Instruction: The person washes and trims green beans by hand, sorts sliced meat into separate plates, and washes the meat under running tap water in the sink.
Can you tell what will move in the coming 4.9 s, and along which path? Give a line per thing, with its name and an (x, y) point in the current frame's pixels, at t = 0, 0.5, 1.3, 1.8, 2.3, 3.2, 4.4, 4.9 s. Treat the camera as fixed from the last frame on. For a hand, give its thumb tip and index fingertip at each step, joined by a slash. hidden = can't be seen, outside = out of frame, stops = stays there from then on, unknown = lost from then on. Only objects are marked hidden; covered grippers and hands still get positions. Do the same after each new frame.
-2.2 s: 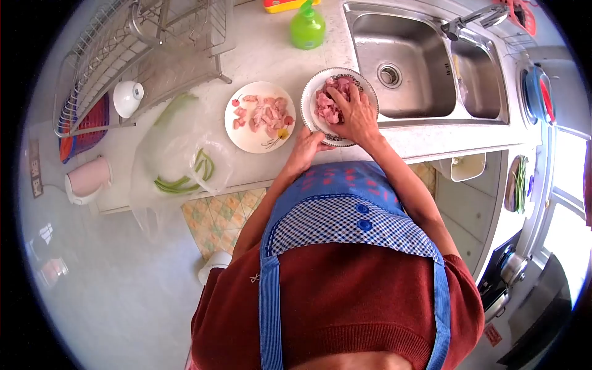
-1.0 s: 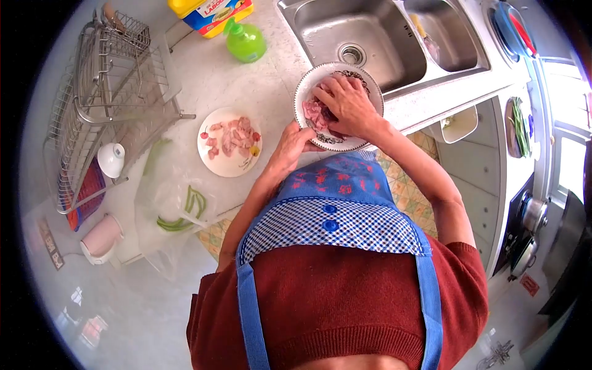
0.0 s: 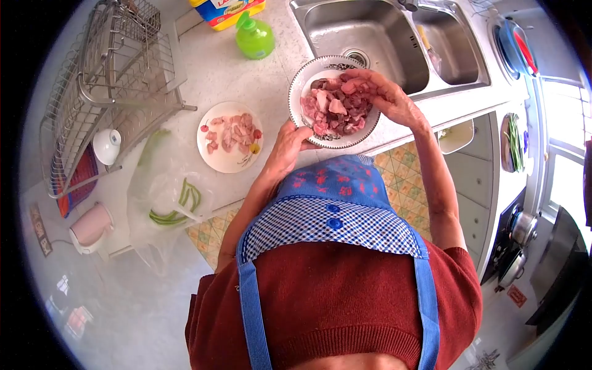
white bowl with black patterned rim: (334, 102) (332, 103) (324, 103) stops
pile of dark red sliced meat: (337, 106) (330, 109) (325, 107) (319, 112) (319, 115) (328, 108) (322, 106) (323, 110)
pale pink slice of fatty meat: (337, 106) (337, 102) (346, 86) (345, 89) (337, 89) hidden (232, 157) (232, 157)
left hand: (314, 127)/(320, 116) (314, 127)/(318, 116) (306, 131)/(311, 118) (306, 134)/(310, 117) (307, 134)/(311, 120) (301, 133)/(304, 123) stops
right hand: (376, 105)/(351, 75) (340, 95)/(335, 90) (345, 75)/(336, 72) (336, 85)/(322, 83) (333, 86)/(316, 83) (245, 141)/(227, 136) (336, 95)/(321, 72) (334, 95)/(325, 87)

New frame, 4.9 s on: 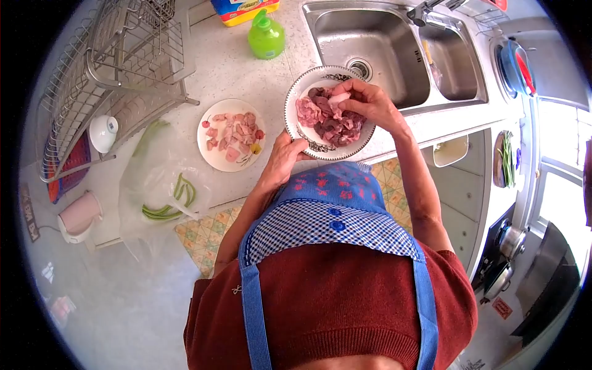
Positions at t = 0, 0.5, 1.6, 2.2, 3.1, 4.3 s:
white bowl with black patterned rim: (329, 112) (331, 113) (336, 107) (335, 109) (341, 112) (462, 130)
pile of dark red sliced meat: (330, 116) (331, 117) (329, 109) (334, 108) (337, 110) (467, 141)
left hand: (306, 140)/(313, 128) (307, 141)/(313, 129) (314, 131)/(321, 119) (314, 132)/(320, 119) (317, 133)/(325, 124) (432, 240)/(429, 150)
right hand: (342, 102)/(334, 94) (343, 97)/(339, 90) (341, 121)/(326, 85) (339, 107)/(342, 79) (349, 100)/(348, 91) (504, 202)/(510, 187)

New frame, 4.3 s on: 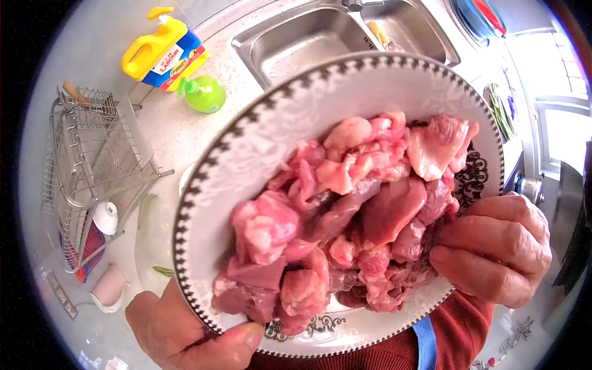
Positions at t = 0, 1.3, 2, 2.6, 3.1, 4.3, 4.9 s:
white bowl with black patterned rim: (338, 203) (346, 41) (340, 47) (331, 54) (333, 54) (326, 59) (318, 70)
pile of dark red sliced meat: (347, 217) (344, 40) (339, 52) (331, 55) (333, 54) (324, 61) (318, 71)
left hand: (240, 356)/(261, 271) (341, 61)/(342, 58) (337, 70)/(336, 64) (330, 80)/(331, 75) (333, 79)/(333, 73) (327, 85)/(325, 78) (319, 100)/(319, 93)
right hand: (441, 259)/(444, 247) (368, 7)/(377, 9) (332, 44)/(322, 38) (345, 54)/(321, 38) (335, 51)/(319, 35) (331, 63)/(317, 47) (370, 4)/outside

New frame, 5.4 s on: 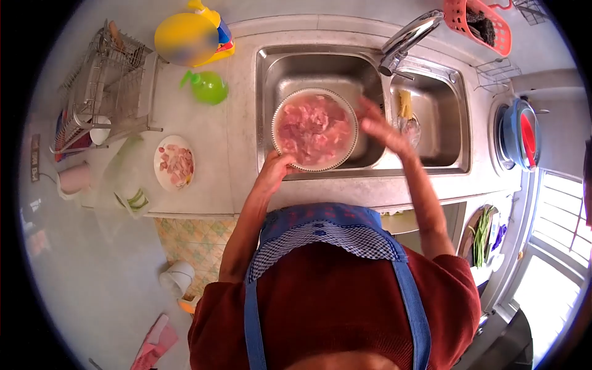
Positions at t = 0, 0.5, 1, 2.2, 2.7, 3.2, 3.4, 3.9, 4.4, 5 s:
white bowl with black patterned rim: (314, 129) (342, 132) (335, 130) (338, 125) (330, 117) (324, 116) (321, 116) (321, 116) (324, 119) (328, 122)
pile of dark red sliced meat: (314, 129) (341, 129) (339, 128) (340, 125) (334, 118) (336, 117) (334, 115) (335, 115) (337, 114) (343, 119)
left hand: (292, 155)/(297, 149) (319, 134)/(300, 109) (325, 110)/(324, 99) (318, 103)/(325, 96) (330, 101)/(325, 89) (333, 101)/(330, 91) (333, 101)/(328, 91) (334, 101)/(332, 92) (337, 105)/(335, 97) (346, 108)/(343, 100)
right hand: (363, 124)/(359, 104) (369, 143)/(357, 135) (362, 142)/(352, 134) (362, 121)/(361, 116) (351, 111)/(350, 107) (341, 108)/(345, 99) (334, 107)/(340, 100) (330, 109)/(340, 95) (331, 112)/(341, 102) (333, 118)/(346, 105)

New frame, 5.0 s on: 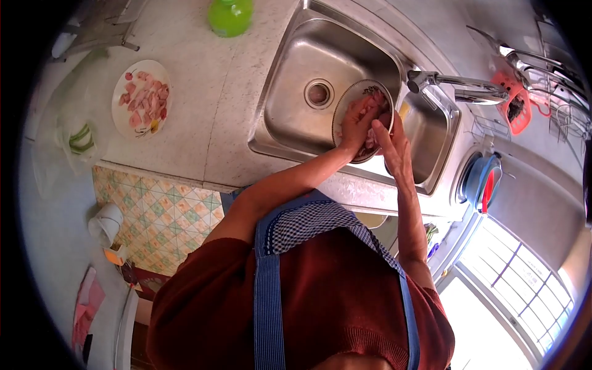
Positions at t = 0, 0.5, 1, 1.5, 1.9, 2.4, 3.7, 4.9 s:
white bowl with black patterned rim: (363, 121) (362, 120) (360, 127) (371, 129) (371, 130) (382, 133) (399, 149) (358, 124)
pile of dark red sliced meat: (373, 121) (370, 122) (368, 131) (382, 127) (382, 133) (390, 135) (395, 151) (313, 125)
left hand: (375, 109)/(375, 100) (369, 104)/(373, 94) (368, 121)/(366, 105) (377, 140)/(387, 114) (386, 132)/(389, 117) (394, 139)/(397, 122) (387, 97)/(389, 97) (310, 110)/(304, 110)
right hand: (377, 123)/(385, 111) (376, 120)/(383, 108) (384, 133)/(376, 124) (394, 134)/(388, 124) (395, 136)/(390, 124) (405, 139)/(403, 129) (412, 168)/(404, 156) (366, 140)/(377, 117)

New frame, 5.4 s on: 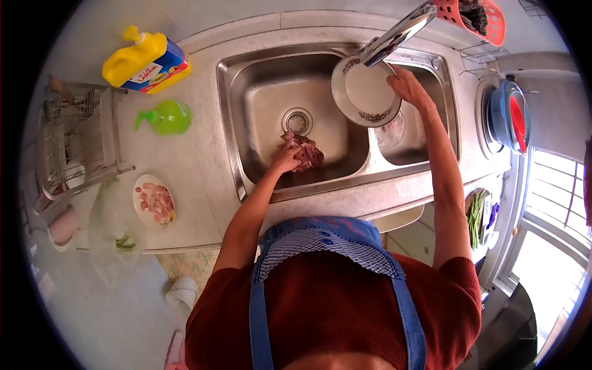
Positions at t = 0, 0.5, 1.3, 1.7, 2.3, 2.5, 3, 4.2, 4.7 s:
white bowl with black patterned rim: (366, 90) (342, 115) (300, 153) (291, 155) (199, 175) stops
pile of dark red sliced meat: (304, 152) (307, 158) (294, 160) (293, 158) (298, 153) (301, 149) (301, 158) (309, 104) (316, 105)
chrome faucet lever: (390, 69) (379, 77) stops
left hand: (298, 163)/(301, 146) (290, 116)/(304, 119) (263, 139)/(267, 141) (265, 146)/(269, 146) (279, 148)/(280, 148) (283, 137)/(277, 133) (294, 141)/(293, 134) (296, 86)/(304, 83) (301, 92)/(308, 85)
right hand: (392, 79)/(386, 66) (371, 117)/(368, 106) (329, 140)/(303, 132) (323, 150)/(303, 133) (215, 156)/(218, 144) (233, 143)/(233, 134) (293, 145)/(293, 138) (312, 97)/(308, 88) (328, 88)/(318, 84)

